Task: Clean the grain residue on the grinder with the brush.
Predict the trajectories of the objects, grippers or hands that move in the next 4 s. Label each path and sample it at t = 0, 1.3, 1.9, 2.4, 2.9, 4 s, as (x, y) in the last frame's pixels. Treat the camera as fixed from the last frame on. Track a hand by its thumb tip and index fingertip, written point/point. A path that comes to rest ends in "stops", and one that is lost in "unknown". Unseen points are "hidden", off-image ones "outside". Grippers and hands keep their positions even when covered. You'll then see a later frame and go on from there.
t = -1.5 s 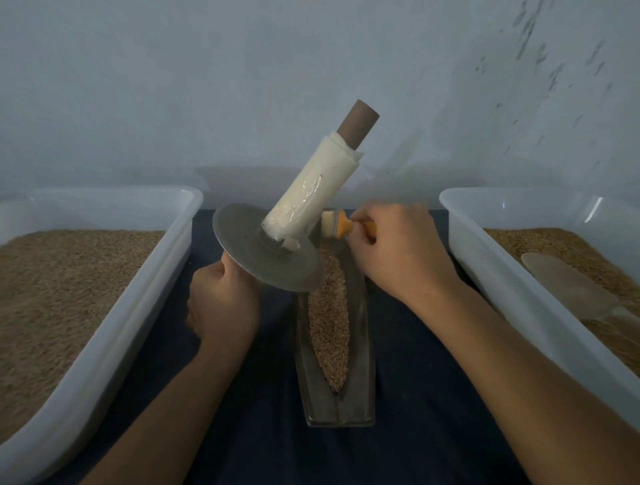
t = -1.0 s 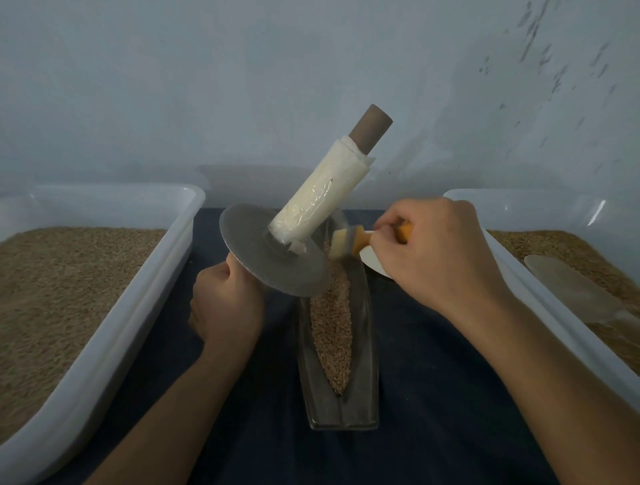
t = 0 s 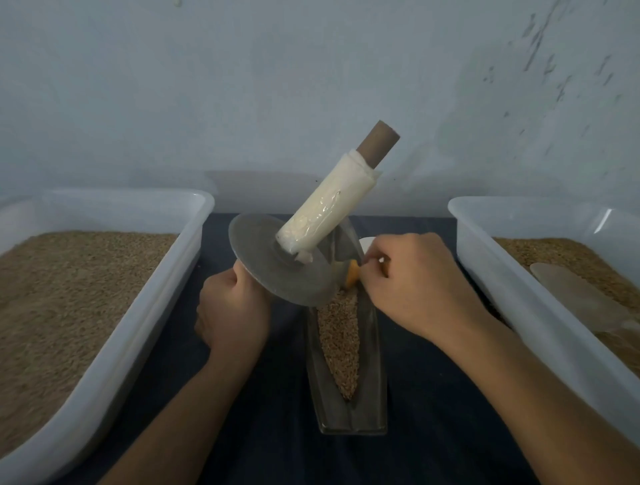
brush with orange handle: (359, 271) (354, 273) (363, 263) (380, 269) (411, 255) (413, 293)
left hand: (241, 268)/(255, 293) (237, 271)/(246, 300) stops
right hand: (365, 255)/(365, 268) (362, 255)/(359, 269) (358, 253)/(361, 250) (388, 270)/(383, 269) (434, 251)/(423, 248) (397, 320)/(405, 294)

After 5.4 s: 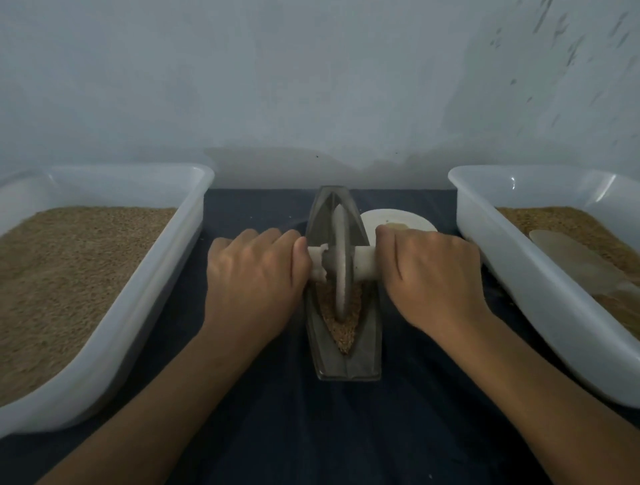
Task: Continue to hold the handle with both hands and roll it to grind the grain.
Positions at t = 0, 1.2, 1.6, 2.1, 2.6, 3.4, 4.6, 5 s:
metal grinding wheel with wrapped wooden handle: (342, 261) (341, 237) (340, 238) (337, 235) (338, 249) (338, 239) (341, 262) (339, 221)
left hand: (295, 235)/(284, 269) (295, 223)/(282, 238) (287, 224)/(284, 235) (297, 212)/(280, 229) (282, 243)/(279, 258) (292, 225)/(283, 238) (297, 237)/(287, 267) (301, 199)/(285, 219)
right hand: (391, 229)/(400, 264) (384, 210)/(400, 246) (378, 206)/(395, 241) (377, 207)/(394, 237) (382, 215)/(398, 255) (379, 205)/(395, 244) (387, 231)/(394, 263) (375, 194)/(392, 225)

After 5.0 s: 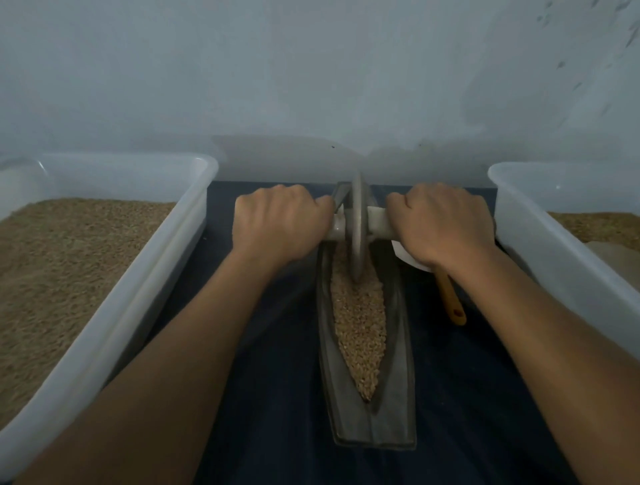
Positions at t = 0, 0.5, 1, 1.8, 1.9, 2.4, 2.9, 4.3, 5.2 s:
metal grinding wheel with wrapped wooden handle: (358, 224) (364, 281) (353, 213) (358, 249) (351, 220) (359, 250) (356, 240) (355, 209) (361, 223)
left hand: (315, 197)/(295, 219) (309, 250)/(297, 283) (316, 193)/(298, 208) (311, 236)/(299, 256) (315, 200)/(299, 213) (312, 236)/(297, 253) (315, 215)/(299, 232) (321, 186)/(305, 201) (329, 192)/(305, 216)
right hand: (404, 194)/(420, 230) (424, 247)/(427, 283) (392, 179)/(410, 214) (406, 218)/(415, 257) (392, 181)/(409, 219) (401, 212)/(415, 253) (405, 207)/(420, 250) (390, 179)/(408, 213) (407, 208)/(417, 228)

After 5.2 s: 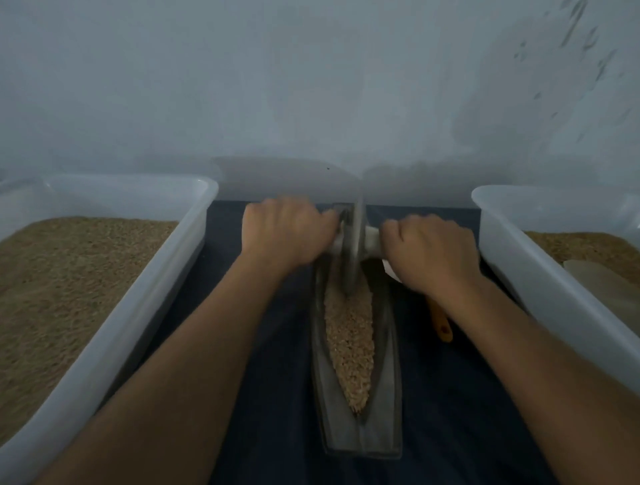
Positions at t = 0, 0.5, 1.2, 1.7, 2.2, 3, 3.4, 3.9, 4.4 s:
metal grinding wheel with wrapped wooden handle: (354, 242) (354, 274) (342, 227) (354, 301) (353, 227) (352, 251) (343, 244) (357, 278) (351, 237)
left hand: (324, 213)/(301, 235) (306, 259)/(291, 282) (314, 206)/(296, 225) (298, 282)/(287, 315) (323, 208)/(309, 214) (313, 238)/(296, 246) (311, 232)/(295, 237) (310, 258)/(295, 282) (319, 216)/(304, 221)
right hand: (397, 228)/(406, 247) (398, 255)/(404, 284) (378, 200)/(396, 237) (409, 291)/(412, 308) (394, 210)/(403, 235) (392, 231)/(401, 264) (379, 207)/(398, 244) (402, 259)/(408, 291) (386, 207)/(400, 241)

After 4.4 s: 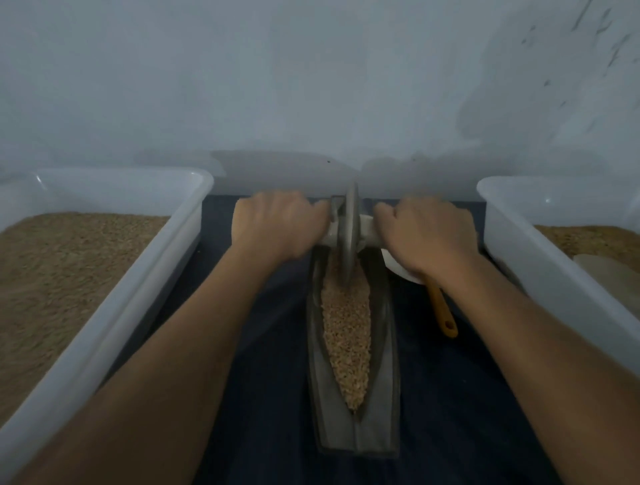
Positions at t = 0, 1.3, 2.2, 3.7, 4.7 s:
metal grinding wheel with wrapped wooden handle: (350, 232) (356, 288) (351, 251) (352, 255) (347, 240)
left hand: (316, 209)/(301, 215) (298, 266)/(286, 297) (312, 230)/(298, 243) (304, 238)/(291, 248) (309, 222)/(295, 228)
right hand: (387, 200)/(401, 235) (405, 266)/(409, 296) (392, 222)/(403, 256) (393, 226)/(407, 259) (389, 209)/(398, 233)

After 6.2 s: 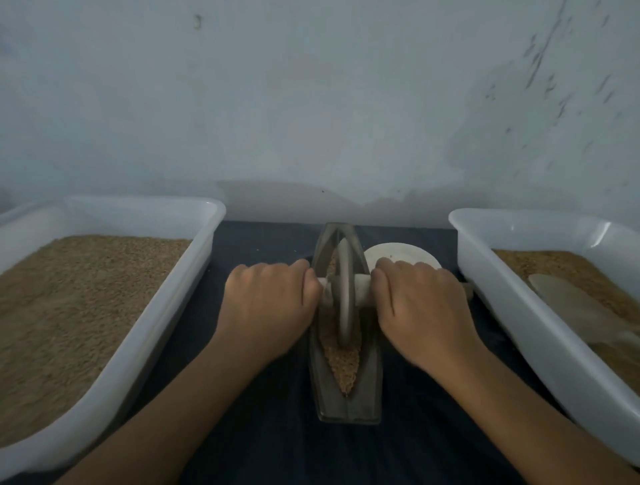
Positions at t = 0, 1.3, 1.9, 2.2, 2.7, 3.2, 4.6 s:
metal grinding wheel with wrapped wooden handle: (346, 291) (343, 276) (342, 281) (342, 291) (339, 249) (344, 292) (337, 247)
left hand: (304, 275)/(293, 296) (299, 264)/(295, 270) (302, 271)/(289, 286) (301, 273)/(290, 297) (308, 241)/(301, 242) (297, 283)/(287, 303) (312, 238)/(298, 243)
right hand: (382, 266)/(389, 293) (377, 255)/(388, 284) (380, 259)/(389, 292) (381, 268)/(391, 299) (365, 225)/(375, 243) (381, 267)/(389, 301) (367, 222)/(377, 243)

